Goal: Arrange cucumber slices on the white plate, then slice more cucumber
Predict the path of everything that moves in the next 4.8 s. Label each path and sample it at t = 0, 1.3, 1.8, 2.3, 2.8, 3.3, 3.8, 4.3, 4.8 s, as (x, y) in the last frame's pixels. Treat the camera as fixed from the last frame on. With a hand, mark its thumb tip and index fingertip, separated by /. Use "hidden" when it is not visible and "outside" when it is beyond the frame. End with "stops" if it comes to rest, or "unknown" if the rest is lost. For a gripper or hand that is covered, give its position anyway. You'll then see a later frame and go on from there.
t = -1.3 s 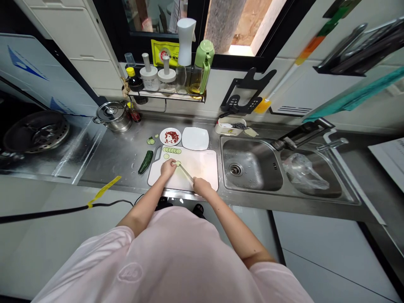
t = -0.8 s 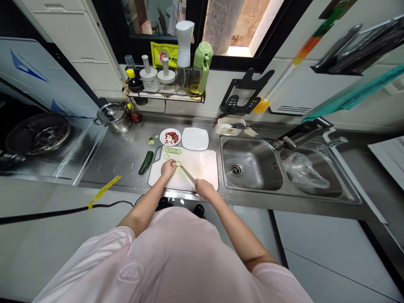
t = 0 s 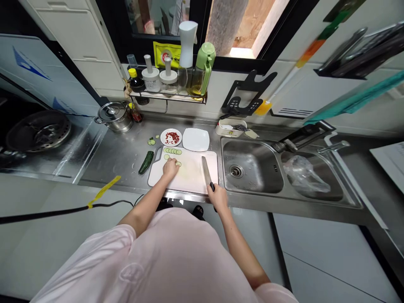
kitchen knife with black handle: (207, 174) (204, 173) (204, 173) (204, 173) (203, 173) (203, 173) (203, 172) (202, 173) (196, 173)
cucumber slice: (179, 164) (167, 157) hidden hidden hidden (166, 158) stops
cucumber slice: (179, 152) (179, 152) (179, 152) (180, 151) (180, 152) (181, 158) (181, 164) stops
left hand: (178, 165)/(177, 163) (164, 159)/(164, 156) (168, 158)/(169, 155) (179, 153)/(178, 149) (178, 153)/(179, 150) (178, 159)/(179, 156) (178, 165)/(179, 162) stops

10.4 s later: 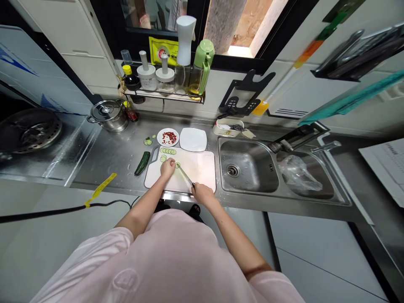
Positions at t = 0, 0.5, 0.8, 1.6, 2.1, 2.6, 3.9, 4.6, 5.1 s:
kitchen knife with black handle: (187, 176) (185, 174) (186, 174) (186, 175) (189, 179) (190, 182) (200, 174) stops
cucumber slice: (177, 165) (177, 165) (177, 165) (177, 165) (178, 165) (178, 165) (177, 166) (163, 161) (163, 161)
left hand: (174, 164)/(175, 162) (174, 163)/(175, 162) (174, 163)/(175, 162) (174, 164)/(174, 162) (174, 164)/(175, 162) (175, 164)/(175, 163) (175, 165)/(175, 164) (160, 161)/(160, 158) (160, 162)/(160, 160)
right hand: (193, 187)/(195, 189) (192, 186)/(194, 187) (192, 186)/(194, 187) (192, 186)/(194, 187) (195, 191)/(197, 192) (197, 194)/(200, 196) (203, 186)/(205, 188) stops

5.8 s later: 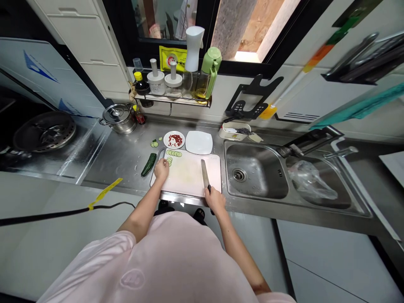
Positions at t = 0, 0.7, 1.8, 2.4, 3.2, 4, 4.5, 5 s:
kitchen knife with black handle: (206, 177) (205, 175) (205, 175) (193, 179) (192, 180) (192, 179) (190, 177) (191, 175)
cucumber slice: (179, 155) (180, 155) (183, 163) stops
left hand: (167, 163)/(166, 161) (179, 157)/(179, 152) (181, 163)/(180, 161) stops
right hand: (207, 189)/(209, 192) (206, 188)/(208, 191) (206, 188)/(208, 191) (198, 192)/(200, 194) (198, 193)/(201, 195) (197, 192)/(200, 194) (196, 188)/(198, 190) (196, 187)/(198, 190)

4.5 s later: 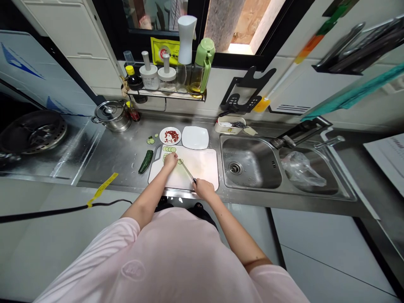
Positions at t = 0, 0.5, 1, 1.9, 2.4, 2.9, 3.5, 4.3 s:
kitchen knife with black handle: (188, 172) (188, 170) (188, 169) (190, 172) (188, 169) (189, 171) (191, 174) (200, 171)
right hand: (194, 183)/(196, 184) (194, 181)/(196, 184) (194, 181)/(196, 183) (196, 183)/(197, 186) (194, 180)/(196, 183) (195, 182)/(197, 185) (197, 185)/(199, 188) (203, 184)/(205, 189)

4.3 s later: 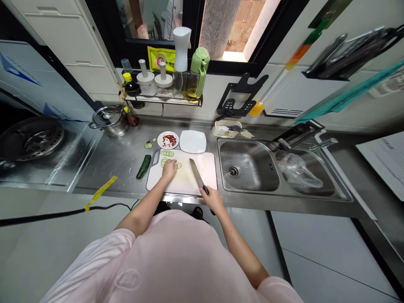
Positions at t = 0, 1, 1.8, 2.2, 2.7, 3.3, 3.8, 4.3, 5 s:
cucumber slice: (179, 166) (177, 168) (164, 167) (163, 167) hidden hidden hidden (163, 167) (163, 167)
cucumber slice: (172, 154) (172, 154) (172, 154) (172, 154) (172, 154) (172, 153) (173, 153) (180, 163) (181, 166)
left hand: (176, 165)/(177, 161) (176, 167)/(176, 167) (161, 166)/(161, 166) (160, 167)/(161, 166) (165, 162)/(165, 158) (172, 155)/(171, 151) (171, 155)/(171, 153) (178, 162)/(179, 160) (179, 165)/(179, 163)

